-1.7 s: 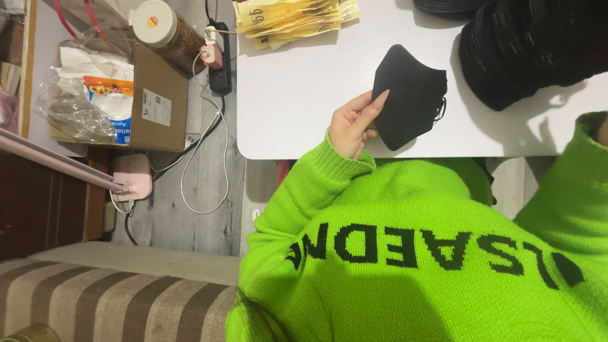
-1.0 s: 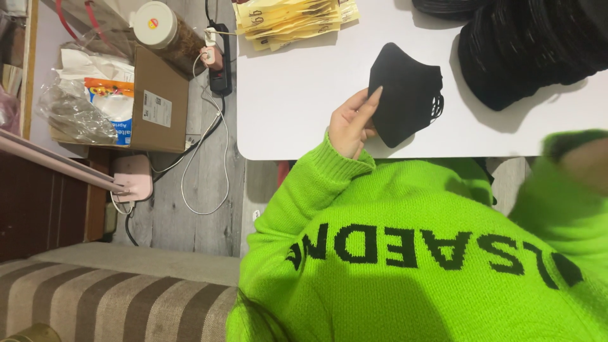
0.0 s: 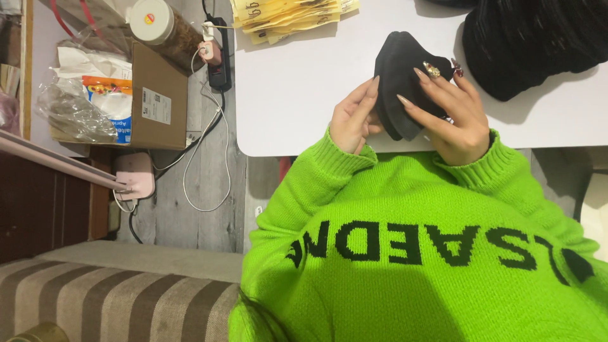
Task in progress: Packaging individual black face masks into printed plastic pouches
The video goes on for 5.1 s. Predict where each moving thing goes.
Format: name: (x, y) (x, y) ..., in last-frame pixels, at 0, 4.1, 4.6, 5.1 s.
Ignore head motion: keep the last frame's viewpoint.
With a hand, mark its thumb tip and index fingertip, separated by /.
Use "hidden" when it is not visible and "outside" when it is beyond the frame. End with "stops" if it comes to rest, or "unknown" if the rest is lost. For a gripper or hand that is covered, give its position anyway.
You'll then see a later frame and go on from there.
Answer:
small stack of black face masks: (388, 84) (406, 81) (403, 86) (405, 87)

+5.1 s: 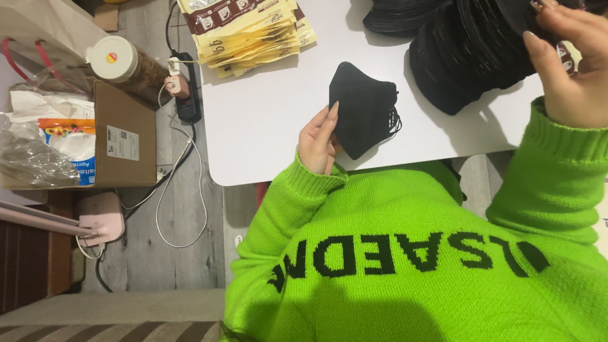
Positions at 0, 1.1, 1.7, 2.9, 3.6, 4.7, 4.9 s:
small stack of black face masks: (362, 108) (360, 107) (336, 103) (358, 97) (358, 103) (358, 113) (358, 113)
black face mask: (541, 14) hidden (364, 92) (360, 97) (360, 103) hidden hidden
right hand: (530, 33)/(546, 11) (529, 84)/(542, 82) (360, 124)/(350, 110) (346, 145)/(332, 135) (364, 162)/(355, 139) (523, 47)/(522, 23) (525, 44)/(523, 28)

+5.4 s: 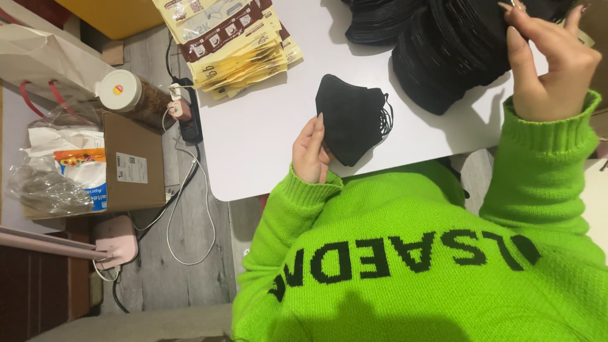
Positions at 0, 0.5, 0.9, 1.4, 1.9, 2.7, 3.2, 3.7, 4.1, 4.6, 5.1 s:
small stack of black face masks: (350, 118) (349, 119) (350, 118) (351, 117) (351, 117) (327, 106) (331, 108) (356, 111) (353, 116) stops
black face mask: (513, 17) (512, 19) (514, 19) (519, 21) (425, 65) (357, 108) (357, 109) (357, 111) (353, 116) hidden hidden
right hand: (509, 29)/(510, 16) (497, 38)/(510, 17) (502, 34)/(510, 15) (539, 17)/(546, 7) (412, 115)/(390, 101) (354, 139)/(334, 130) (356, 146)/(334, 138) (358, 152)/(335, 144) (363, 158)/(356, 130) (389, 149)/(390, 110) (402, 141)/(404, 105)

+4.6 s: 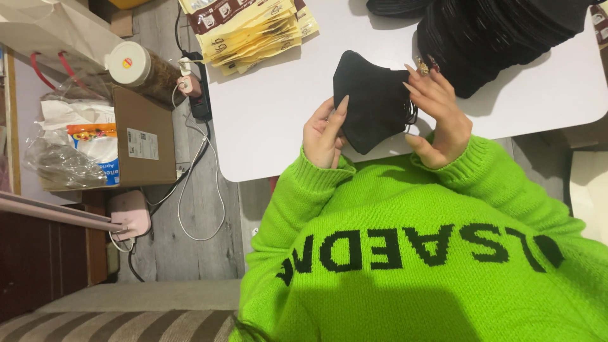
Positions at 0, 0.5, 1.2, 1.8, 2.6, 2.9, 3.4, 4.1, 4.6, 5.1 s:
small stack of black face masks: (371, 101) (371, 101) (371, 100) (373, 100) (372, 100) (373, 101) (372, 101) (342, 88) (342, 88) (355, 92)
black face mask: hidden hidden outside outside outside outside outside (378, 90) (372, 89) (371, 91)
right hand: (406, 138)/(410, 95) (422, 130)/(426, 90) outside (566, 0)/outside (572, 0)/outside outside/(578, 0) outside (375, 126)/(357, 110) (364, 138)/(354, 113) (367, 126)/(356, 116)

